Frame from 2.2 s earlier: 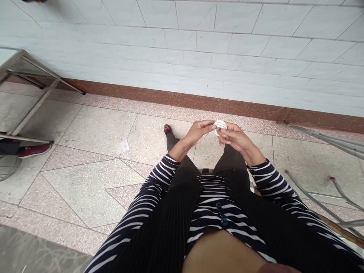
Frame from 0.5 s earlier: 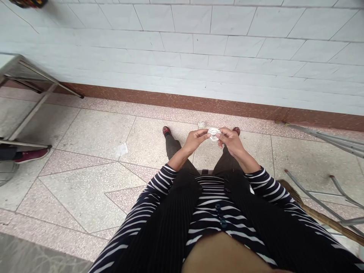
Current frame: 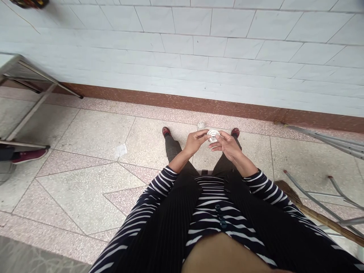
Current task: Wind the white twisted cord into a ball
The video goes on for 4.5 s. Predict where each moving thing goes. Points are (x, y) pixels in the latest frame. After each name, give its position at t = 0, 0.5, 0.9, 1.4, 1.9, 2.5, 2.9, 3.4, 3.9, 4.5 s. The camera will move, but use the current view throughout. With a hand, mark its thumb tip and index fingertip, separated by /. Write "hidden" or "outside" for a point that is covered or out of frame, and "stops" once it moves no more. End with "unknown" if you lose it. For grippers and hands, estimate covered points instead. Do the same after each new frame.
white twisted cord ball: (213, 135) (215, 137) (212, 141) (217, 133) (211, 141) (211, 142) (213, 140) (211, 145) (206, 159) (211, 143)
left hand: (212, 136)/(212, 132) (207, 138)/(207, 142) (210, 132)/(212, 134) (215, 147)/(212, 153) (208, 139)/(209, 144) (211, 142)/(212, 147) (210, 153)/(209, 155) (208, 151)/(208, 156) (205, 151)/(206, 155) (207, 156)/(208, 161)
right hand: (215, 135)/(213, 134) (215, 136)/(213, 138) (212, 141)/(210, 141) (218, 132)/(217, 135) (213, 142)/(211, 144) (215, 142)/(215, 142) (215, 142)/(216, 142) (215, 144)/(216, 144) (208, 159)/(209, 157) (215, 143)/(217, 142)

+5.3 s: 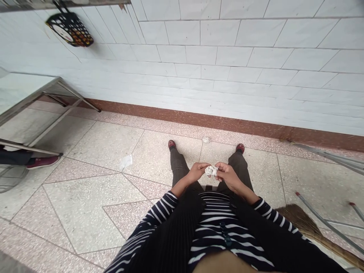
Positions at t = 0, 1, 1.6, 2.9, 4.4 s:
white twisted cord ball: (211, 171) (213, 162) (217, 141) (210, 168) (219, 151)
left hand: (212, 167)/(213, 172) (214, 166)/(215, 169) (208, 162)/(213, 163) (207, 160)/(212, 160) (208, 167)/(212, 169)
right hand: (213, 171)/(214, 170) (214, 164)/(213, 159) (217, 144)/(218, 139) (213, 171)/(212, 168) (219, 153)/(223, 150)

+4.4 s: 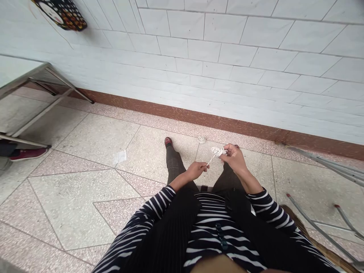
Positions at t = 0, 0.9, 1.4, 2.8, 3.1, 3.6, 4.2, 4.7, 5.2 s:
white twisted cord ball: (217, 152) (212, 156) (208, 168) (246, 156) (243, 153) (218, 152) (212, 164) (210, 166) (210, 163)
left hand: (206, 167)/(209, 170) (206, 170)/(205, 174) (207, 162)/(207, 165) (204, 104)/(207, 107) (210, 129)/(213, 128) (216, 164)/(216, 170) (208, 159)/(210, 161) (207, 167)/(207, 169) (205, 165)/(207, 168)
right hand: (218, 154)/(222, 152) (212, 160)/(215, 156) (209, 174)/(210, 169) (243, 162)/(246, 150) (240, 159)/(244, 146) (220, 155)/(220, 147) (213, 171)/(210, 165) (211, 169)/(211, 164) (210, 167)/(211, 162)

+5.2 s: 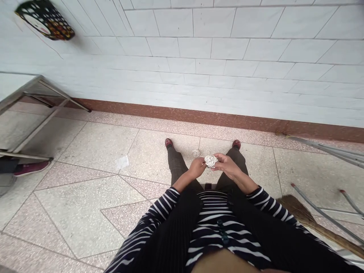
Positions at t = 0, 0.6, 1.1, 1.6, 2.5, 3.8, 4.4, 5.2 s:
white twisted cord ball: (210, 161) (209, 163) (214, 154) (216, 156) (215, 157) (218, 149) (214, 159) (228, 131)
left hand: (206, 163)/(209, 166) (204, 166)/(204, 168) (207, 166)/(210, 166) (210, 161)/(212, 166) (208, 160)/(208, 165) (208, 169)/(208, 172) (208, 155)/(210, 157) (198, 136)/(200, 138)
right hand: (211, 165)/(211, 160) (210, 168)/(208, 161) (217, 158)/(215, 151) (215, 160)/(215, 155) (214, 162)/(216, 157) (217, 154)/(219, 148) (214, 160)/(212, 156) (222, 141)/(229, 130)

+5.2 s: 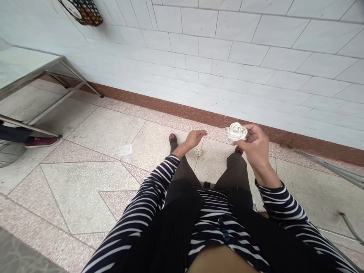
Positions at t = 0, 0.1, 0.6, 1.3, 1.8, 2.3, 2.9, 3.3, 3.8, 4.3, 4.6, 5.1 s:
white twisted cord ball: (237, 133) (241, 125) (214, 157) (216, 155) (212, 165) (221, 149) (213, 161) (212, 155) (218, 147) (212, 157) (219, 153) (226, 136)
left hand: (205, 134)/(207, 137) (207, 135)/(208, 139) (206, 150)/(211, 152) (209, 164)/(208, 167) (212, 154)/(214, 157) (212, 165)/(212, 167) (210, 154)/(211, 157) (209, 163)/(210, 169) (207, 166)/(208, 171) (213, 149)/(212, 152) (213, 147)/(214, 150) (215, 153)/(214, 156)
right hand: (231, 139)/(239, 130) (235, 132)/(245, 122) (215, 161)/(213, 154) (217, 158)/(218, 152) (214, 168)/(212, 158) (221, 153)/(223, 146) (215, 167)/(212, 160) (215, 159)/(213, 151) (219, 150)/(221, 143) (212, 160)/(212, 155) (218, 155)/(219, 151) (227, 141)/(226, 135)

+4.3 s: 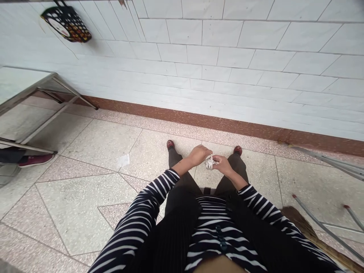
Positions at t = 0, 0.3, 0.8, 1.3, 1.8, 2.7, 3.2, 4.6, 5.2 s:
white twisted cord ball: (210, 162) (216, 157) (221, 140) (217, 158) (217, 151) (221, 134) (213, 162) (214, 160) (227, 136)
left hand: (210, 154)/(210, 157) (210, 152)/(211, 155) (213, 158)/(211, 161) (210, 151)/(211, 154) (211, 156)/(212, 158) (213, 146)/(215, 149) (210, 158)/(207, 161) (211, 152)/(209, 156) (206, 160)/(205, 166)
right hand: (210, 165)/(210, 160) (215, 160)/(216, 155) (223, 145)/(221, 139) (216, 161)/(216, 157) (218, 155)/(219, 150) (219, 137)/(224, 131) (213, 164)/(212, 158) (215, 164)/(213, 157) (225, 140)/(228, 131)

